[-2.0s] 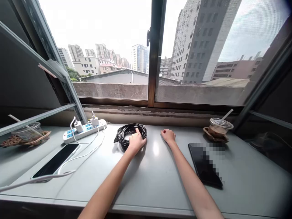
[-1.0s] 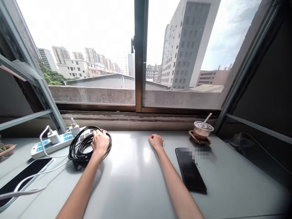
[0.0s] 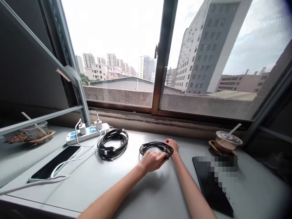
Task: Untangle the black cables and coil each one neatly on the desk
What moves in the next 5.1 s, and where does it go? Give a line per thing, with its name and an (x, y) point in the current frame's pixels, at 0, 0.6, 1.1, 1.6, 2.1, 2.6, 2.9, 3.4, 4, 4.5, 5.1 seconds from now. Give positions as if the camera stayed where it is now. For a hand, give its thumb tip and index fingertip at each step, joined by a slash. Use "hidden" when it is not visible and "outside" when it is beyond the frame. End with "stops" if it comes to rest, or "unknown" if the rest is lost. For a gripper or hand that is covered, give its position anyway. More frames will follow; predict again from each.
black cable: (156, 150) (157, 151) (157, 151) (158, 152) (157, 152) (157, 151) (157, 151) (149, 137) (143, 135) (157, 127) (162, 117)
left hand: (167, 159)/(163, 158) (167, 165)/(162, 165) (166, 168)/(163, 165) (167, 167)/(163, 165) (168, 167)/(163, 166) (166, 167)/(162, 166) (166, 167)/(162, 165) (157, 142)/(156, 143) (153, 138)/(154, 140) (136, 126)/(141, 131) (133, 90)/(140, 103)
right hand: (164, 141)/(166, 144) (163, 141)/(166, 144) (163, 141)/(167, 145) (164, 142)/(167, 144) (163, 142)/(167, 144) (163, 142)/(166, 143) (163, 141)/(166, 143) (167, 136)/(170, 139) (146, 132)/(150, 139) (182, 117)/(174, 119) (195, 109)/(185, 94)

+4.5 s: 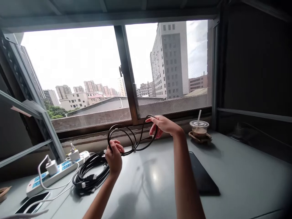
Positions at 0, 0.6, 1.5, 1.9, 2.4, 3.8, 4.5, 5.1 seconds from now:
black cable: (132, 135) (126, 123) (127, 114) (130, 130) (132, 126) (132, 135) (145, 143) (132, 122)
left hand: (111, 141)/(119, 145) (94, 107)/(104, 117) (79, 116)/(91, 122) (81, 117)/(88, 125) unknown
right hand: (151, 119)/(146, 123) (143, 107)/(139, 99) (168, 96)/(161, 95) (171, 90)/(166, 81) (181, 94)/(182, 91) (123, 112)/(132, 126) (140, 120)/(134, 115) (136, 110)/(136, 105)

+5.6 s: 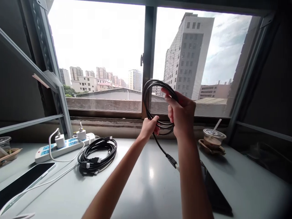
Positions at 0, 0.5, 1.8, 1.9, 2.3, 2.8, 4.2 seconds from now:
black cable: (160, 108) (148, 103) (141, 126) (141, 126) (150, 125) (155, 121) (148, 119)
left hand: (158, 117)/(160, 125) (154, 109)/(156, 116) (144, 103)/(139, 101) (142, 102)/(137, 101) (145, 101)/(144, 105) (146, 119)/(145, 123) (141, 102)/(135, 112)
right hand: (166, 96)/(161, 90) (157, 100)/(151, 95) (146, 115)/(143, 104) (146, 119)/(143, 103) (151, 108)/(152, 104) (164, 108)/(165, 106) (156, 108)/(155, 102)

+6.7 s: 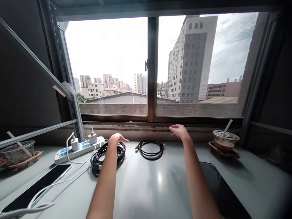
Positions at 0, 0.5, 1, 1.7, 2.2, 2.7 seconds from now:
black cable: (105, 156) hidden hidden (156, 127) (150, 124) (131, 127)
right hand: (170, 128)/(170, 129) (176, 119)/(174, 119) (165, 120)/(164, 122) (175, 103)/(169, 103) (191, 100)/(188, 95) (156, 131)/(160, 103)

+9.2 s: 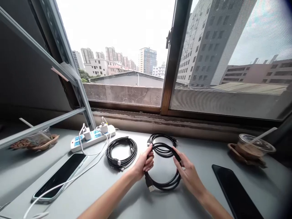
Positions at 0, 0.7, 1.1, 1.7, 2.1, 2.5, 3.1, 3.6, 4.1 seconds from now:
black cable: (163, 167) (168, 161) (163, 140) (164, 144) (162, 145) (160, 150) stops
black cable: (121, 153) (121, 153) (121, 153) (121, 153) (121, 153) (121, 153) (121, 152) (119, 150) (118, 146)
left hand: (151, 143)/(150, 156) (161, 158)/(158, 159) (153, 140)/(152, 136) (156, 143)/(156, 134) (169, 159)/(164, 152) (161, 159)/(161, 150) (135, 155)/(132, 154) (133, 145)/(133, 147) (128, 141)/(129, 145)
right hand: (176, 158)/(172, 147) (179, 150)/(179, 142) (174, 135)/(176, 128) (174, 140)/(173, 135) (173, 141)/(171, 140) (181, 145)/(176, 142) (155, 183)/(158, 190) (155, 181)/(156, 191) (155, 180)/(155, 189)

